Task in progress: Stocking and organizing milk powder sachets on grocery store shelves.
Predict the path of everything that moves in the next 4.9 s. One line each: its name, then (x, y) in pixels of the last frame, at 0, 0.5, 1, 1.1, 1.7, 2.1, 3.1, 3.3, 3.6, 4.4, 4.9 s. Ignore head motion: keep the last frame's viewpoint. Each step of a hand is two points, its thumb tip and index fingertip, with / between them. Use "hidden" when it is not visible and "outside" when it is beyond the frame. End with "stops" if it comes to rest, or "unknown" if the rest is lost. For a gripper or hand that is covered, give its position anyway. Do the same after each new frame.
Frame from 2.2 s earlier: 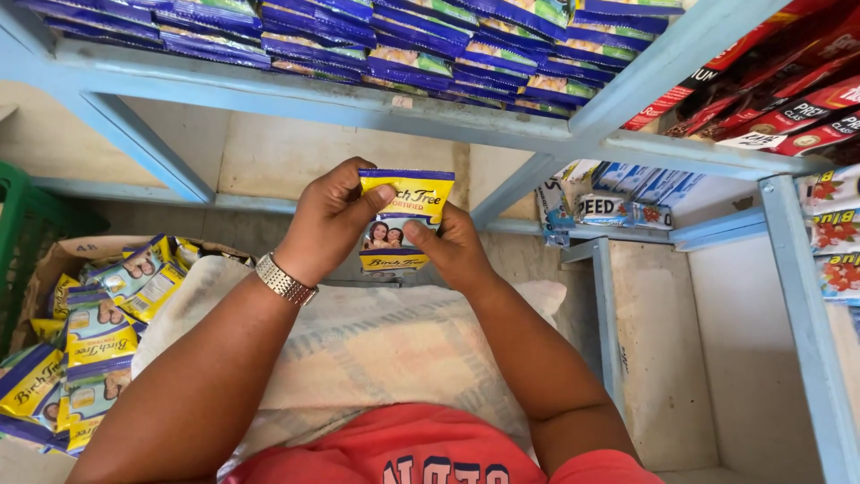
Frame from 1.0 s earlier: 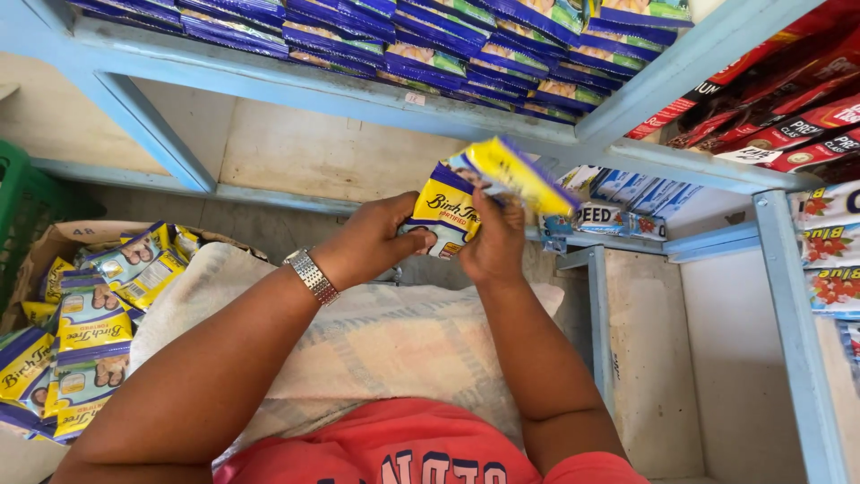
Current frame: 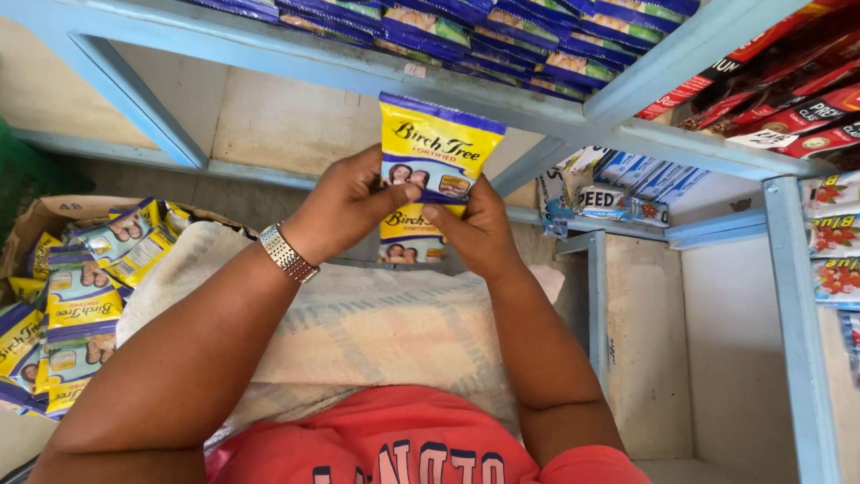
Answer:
yellow Birch Tree twin sachet strip: (427, 181) (371, 130) (391, 147) (392, 149) (413, 169) (424, 170) (506, 137) (558, 85) outside outside outside
left hand: (417, 197)/(420, 174) (361, 142)/(361, 117) (377, 152)/(378, 126) (377, 153)/(378, 128) (394, 179)/(399, 151) (409, 191)/(410, 170) (409, 200)/(428, 143) (425, 181)/(466, 138) (498, 52)/outside outside outside
right hand: (429, 209)/(437, 174) (412, 225)/(405, 215) (409, 235)/(400, 219) (417, 221)/(401, 199) (396, 255)/(386, 226) (434, 202)/(432, 180) (537, 157)/(528, 149) (586, 115)/(580, 104) outside outside outside

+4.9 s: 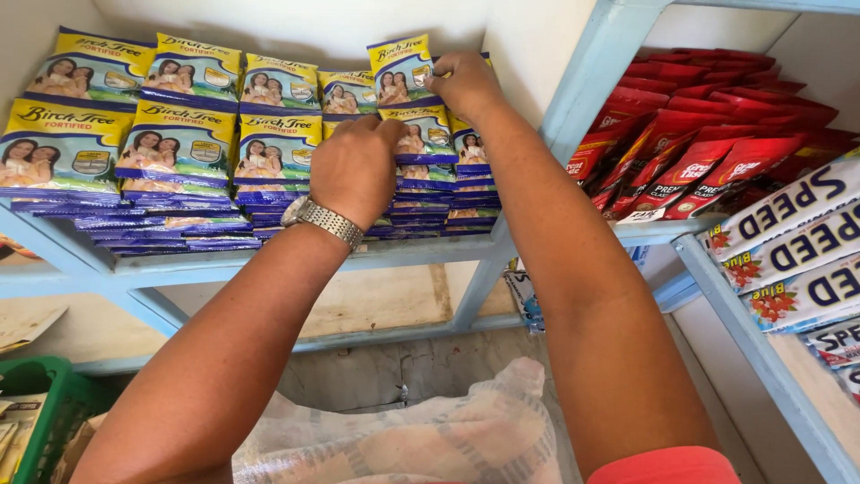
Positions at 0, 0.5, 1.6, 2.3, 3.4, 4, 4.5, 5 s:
yellow Birch Tree twin sachet strip: (413, 104) (407, 127) (398, 159) hidden hidden hidden hidden hidden
yellow Birch Tree twin sachet strip: outside outside outside outside outside outside (173, 393) (361, 330)
left hand: (387, 147)/(403, 133) (347, 188)/(357, 167) (346, 333)/(346, 331) (344, 388)/(341, 371) outside outside (164, 409)/(140, 379) (343, 349)/(339, 328)
right hand: (426, 82)/(437, 71) (370, 104)/(375, 82) unknown

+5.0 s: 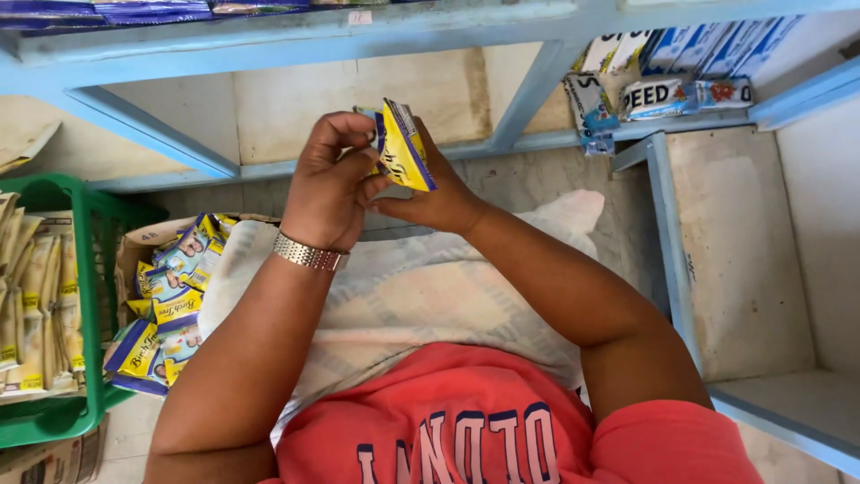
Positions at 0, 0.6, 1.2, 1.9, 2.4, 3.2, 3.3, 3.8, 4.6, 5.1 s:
yellow Birch Tree twin sachet strip: (399, 145) (354, 158) (318, 154) (339, 140) (305, 148) (343, 136) (362, 128) (375, 142) (350, 161) (344, 118)
left hand: (371, 154)/(364, 124) (349, 170)/(337, 126) (335, 152)/(334, 149) (381, 175)/(375, 154) (318, 139)/(321, 127) (370, 163)/(373, 148) (373, 165)/(377, 150) (392, 168)/(395, 158) (350, 151)/(361, 164) (378, 177)/(375, 144)
right hand: (377, 191)/(382, 119) (398, 190)/(386, 171) (393, 193)/(380, 162) (425, 138)/(406, 130) (388, 227)/(372, 210) (405, 162)/(398, 142) (413, 156)/(402, 138) (421, 153)/(413, 145) (406, 164)/(400, 160) (432, 111)/(419, 94)

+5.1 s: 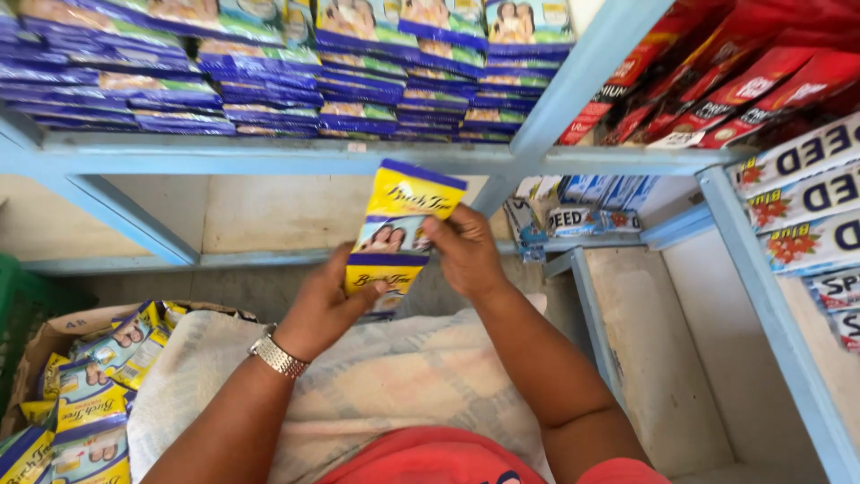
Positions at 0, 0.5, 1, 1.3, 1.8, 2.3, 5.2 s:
yellow Birch Tree twin sachet strip: (400, 238) (403, 157) outside outside outside outside outside
left hand: (376, 277)/(374, 250) (359, 249)/(353, 212) outside outside (312, 51)/outside (309, 211)/(323, 198) (363, 270)/(378, 248)
right hand: (422, 227)/(412, 213) (452, 129)/(440, 135) outside outside outside outside unknown

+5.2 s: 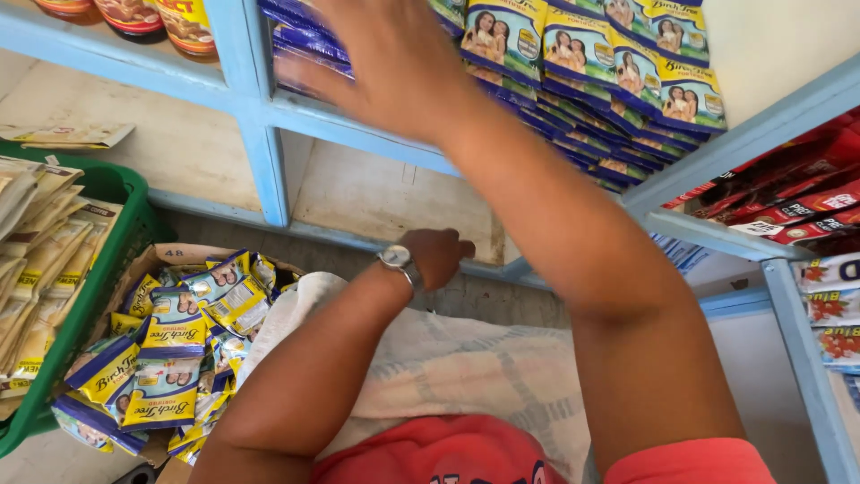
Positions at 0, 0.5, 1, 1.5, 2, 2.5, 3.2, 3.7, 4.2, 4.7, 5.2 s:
yellow Birch Tree twin sachet strip: (228, 292) (228, 292) (228, 292) (228, 292) (228, 292) (194, 303) (434, 191) (556, 235) (537, 229) (554, 246) (551, 248)
left hand: (455, 267)/(471, 252) (247, 286)/(255, 268) (217, 340)/(219, 317) (166, 327)/(167, 298) (205, 371)/(206, 336) (213, 351)/(223, 333) (360, 191)/(368, 190) (472, 223)/(471, 210) (484, 238)/(476, 210) (493, 257)/(488, 235) (496, 258)/(494, 240)

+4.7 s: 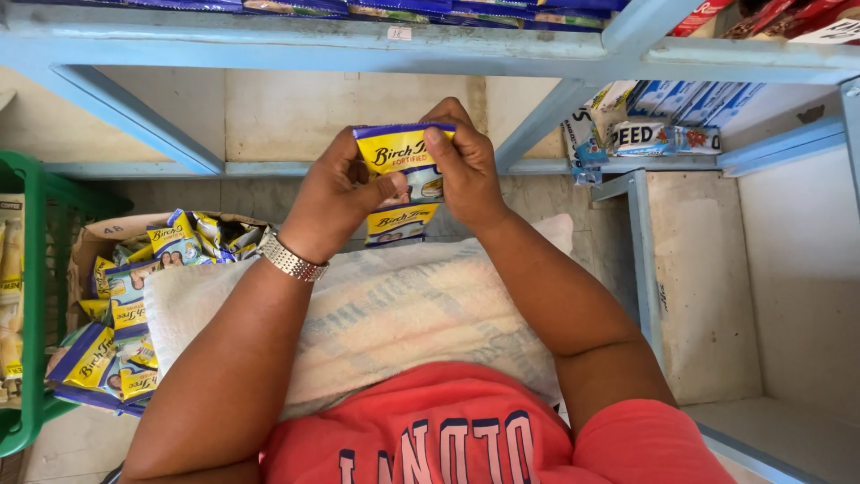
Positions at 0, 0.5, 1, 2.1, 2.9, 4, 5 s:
yellow Birch Tree twin sachet strip: (403, 181) (415, 176) (415, 173) (420, 176) (378, 150) (377, 148) (369, 139)
left hand: (402, 179)/(390, 151) (410, 178)/(404, 154) (414, 186)/(400, 170) (415, 199)/(400, 180) (385, 160)/(379, 122) (381, 146)/(378, 123) (371, 146)/(363, 118)
right hand: (426, 137)/(414, 144) (455, 119)/(439, 120) (421, 143)/(416, 129) (417, 152)/(421, 154) (402, 173)/(401, 138) (408, 164)/(400, 144) (394, 154)/(385, 136)

